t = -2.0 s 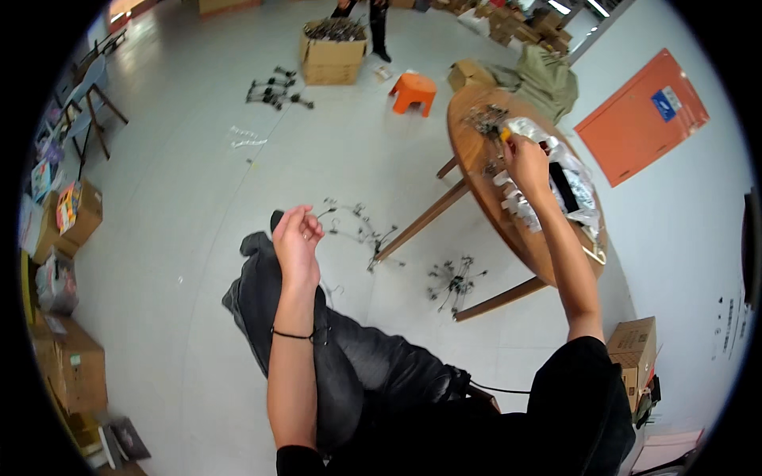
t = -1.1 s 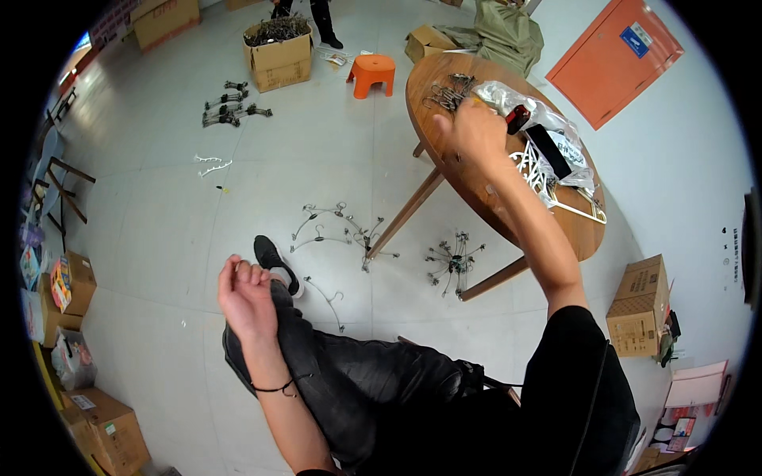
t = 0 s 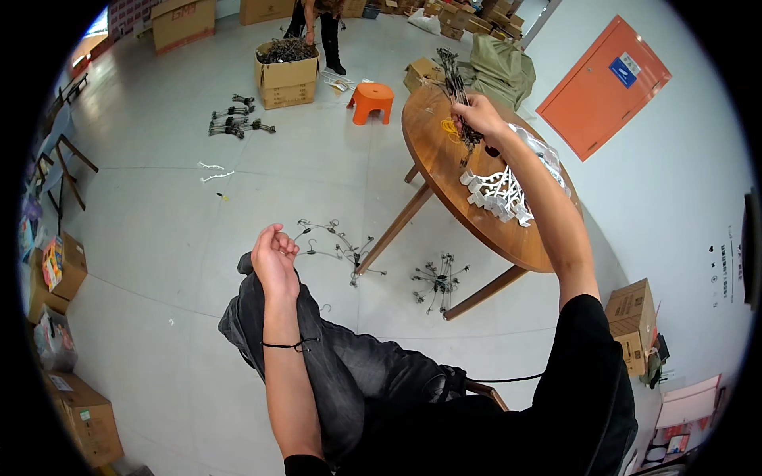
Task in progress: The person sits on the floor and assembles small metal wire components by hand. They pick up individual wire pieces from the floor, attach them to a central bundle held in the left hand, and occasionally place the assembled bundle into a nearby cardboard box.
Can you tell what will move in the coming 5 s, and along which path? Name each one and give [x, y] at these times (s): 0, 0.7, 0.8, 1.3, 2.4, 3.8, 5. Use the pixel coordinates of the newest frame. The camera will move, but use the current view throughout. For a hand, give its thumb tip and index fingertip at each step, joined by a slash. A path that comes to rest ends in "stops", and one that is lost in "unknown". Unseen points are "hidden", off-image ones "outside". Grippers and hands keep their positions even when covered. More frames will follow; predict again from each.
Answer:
bundle of dark metal clip hangers: [460, 105] [310, 254] [313, 251] [336, 252] [345, 260] [324, 265] [318, 265]
left hand: [272, 227]/[283, 226] [281, 218]/[309, 208] [290, 220]/[314, 209] [316, 232]/[328, 232] [317, 230]/[325, 238] [317, 236]/[323, 227] [316, 240]/[320, 223]
right hand: [454, 108]/[459, 117] [313, 279]/[315, 286] [315, 271]/[315, 280] [336, 271]/[337, 277] [349, 272]/[352, 280] [346, 252]/[343, 259] [340, 278]/[347, 278]

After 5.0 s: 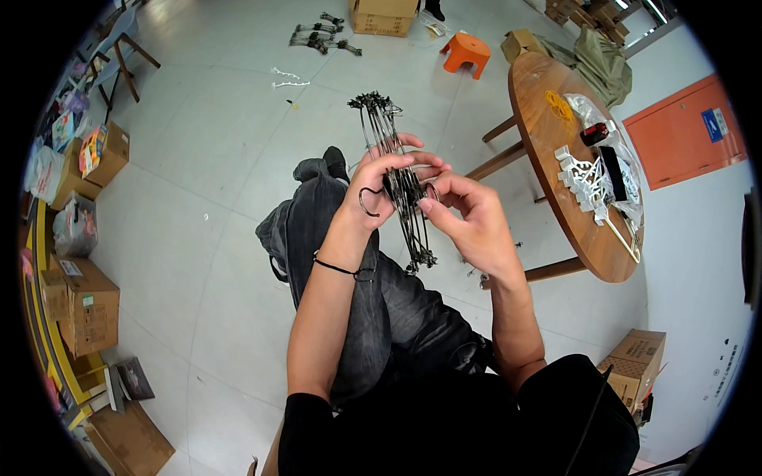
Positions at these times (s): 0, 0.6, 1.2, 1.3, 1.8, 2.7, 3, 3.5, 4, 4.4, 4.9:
bundle of dark metal clip hangers: [400, 184] [397, 182] [395, 179] [396, 179] [398, 176] [325, 177] [291, 203] [186, 263] [209, 311] [228, 315] [208, 329]
single dark metal clip hanger: hidden hidden hidden hidden hidden [361, 232] [361, 232] [361, 232] [363, 240] [385, 207] [370, 229]
left hand: [407, 156]/[415, 142] [403, 150]/[406, 140] [406, 157]/[413, 140] [406, 158]/[413, 141] [397, 145]/[395, 141] [305, 147]/[320, 145] [268, 181]/[281, 174] [156, 239]/[147, 231] [143, 281]/[141, 286] [148, 281]/[148, 285] [135, 292]/[136, 295]
right hand: [426, 203]/[433, 206] [411, 215]/[424, 195] [414, 186]/[430, 203] [413, 185]/[430, 204] [400, 196]/[420, 181] [409, 178]/[378, 185] [360, 205]/[336, 213] [362, 269]/[366, 273] [367, 267]/[373, 265] [385, 227]/[388, 224] [384, 255]/[385, 255]

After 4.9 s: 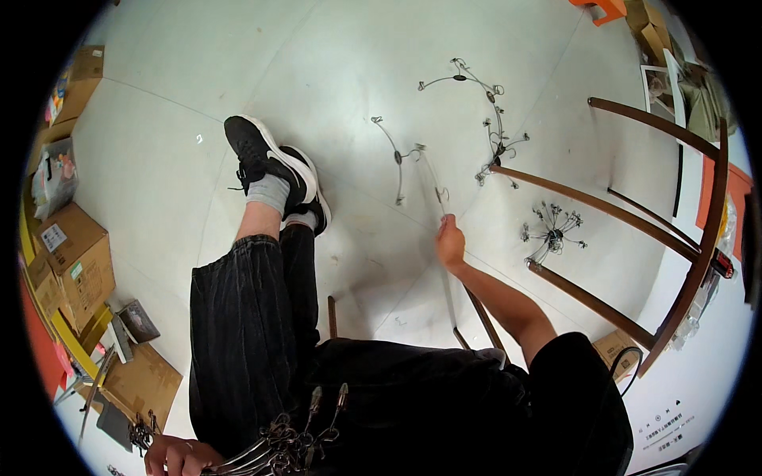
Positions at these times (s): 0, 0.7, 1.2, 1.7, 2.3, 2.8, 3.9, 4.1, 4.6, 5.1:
bundle of dark metal clip hangers: [244, 459] [214, 455] [379, 443] [567, 341] [588, 309] [566, 309] [578, 321] [578, 321] [577, 281] [583, 288]
single dark metal clip hanger: [438, 194] [392, 162] [482, 361] [665, 306] hidden hidden hidden hidden hidden hidden
single dark metal clip hanger: [398, 157] [386, 164] [439, 272] [631, 255] hidden hidden hidden hidden hidden hidden
yellow rubber band: hidden hidden hidden hidden hidden hidden [674, 407] [664, 379] [637, 315] [623, 307]
left hand: [148, 462]/[149, 459] [149, 460]/[141, 450] [378, 468]/[356, 360] [611, 337]/[631, 270] [622, 277]/[620, 278] [621, 280]/[618, 252] [577, 285]/[600, 304] [573, 288]/[594, 312] [590, 242]/[582, 235] [606, 252]/[598, 247]
right hand: [442, 221]/[443, 219] [386, 185]/[384, 188] [519, 337]/[517, 324] [608, 338]/[615, 324] [651, 369]/[658, 349] [710, 229]/[709, 227] [681, 410]/[683, 402] [645, 392]/[669, 366] [595, 333]/[650, 303] [586, 329]/[643, 285]

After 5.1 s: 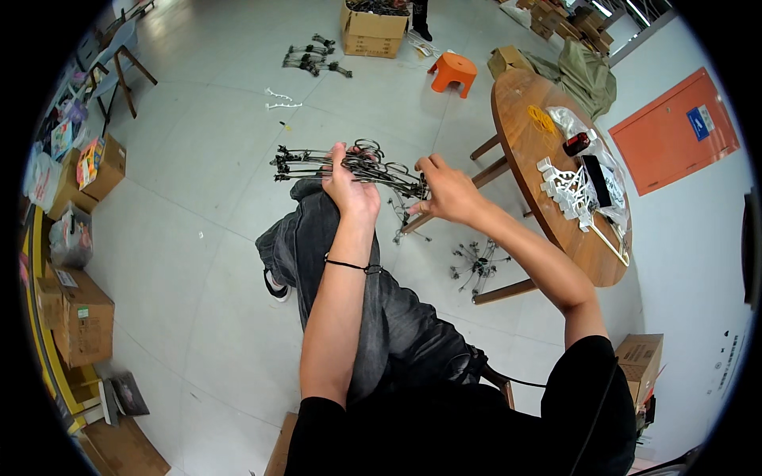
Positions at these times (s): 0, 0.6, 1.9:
yellow rubber band: [423, 186] [425, 185] [396, 195]
left hand: [336, 145]/[340, 148] [313, 149]/[323, 150] [325, 149]/[335, 148]
right hand: [414, 211]/[422, 168] [430, 198]/[435, 196] [384, 218]/[368, 204]

